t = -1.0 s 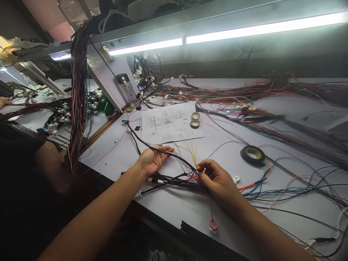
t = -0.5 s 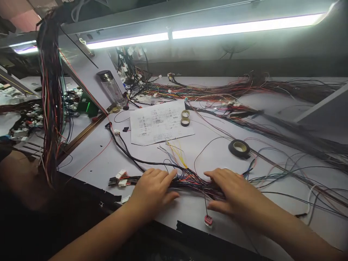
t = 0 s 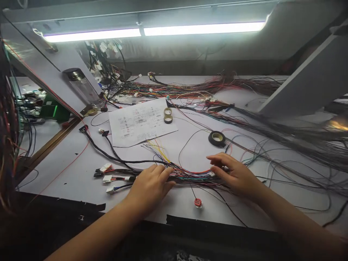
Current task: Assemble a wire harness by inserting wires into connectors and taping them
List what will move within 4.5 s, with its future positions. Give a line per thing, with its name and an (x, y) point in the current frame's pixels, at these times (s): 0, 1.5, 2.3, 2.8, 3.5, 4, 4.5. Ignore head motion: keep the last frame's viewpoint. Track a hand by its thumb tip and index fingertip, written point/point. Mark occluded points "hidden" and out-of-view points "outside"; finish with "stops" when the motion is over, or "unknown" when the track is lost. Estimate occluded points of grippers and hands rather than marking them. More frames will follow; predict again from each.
multicolored wire harness with black branches and connectors: (188, 178) (177, 175) (169, 174) (175, 169) (172, 171) (180, 169) (182, 168)
left hand: (171, 181)/(171, 170) (162, 179)/(166, 175) (159, 169)/(157, 173) (163, 173)/(163, 177) (163, 172)/(167, 166) (177, 174)/(177, 176) (151, 160)/(152, 177)
right hand: (214, 170)/(207, 161) (200, 182)/(191, 182) (167, 170)/(168, 172) (173, 155)/(176, 158) (169, 166)/(162, 153) (175, 157)/(171, 145) (174, 155)/(171, 145)

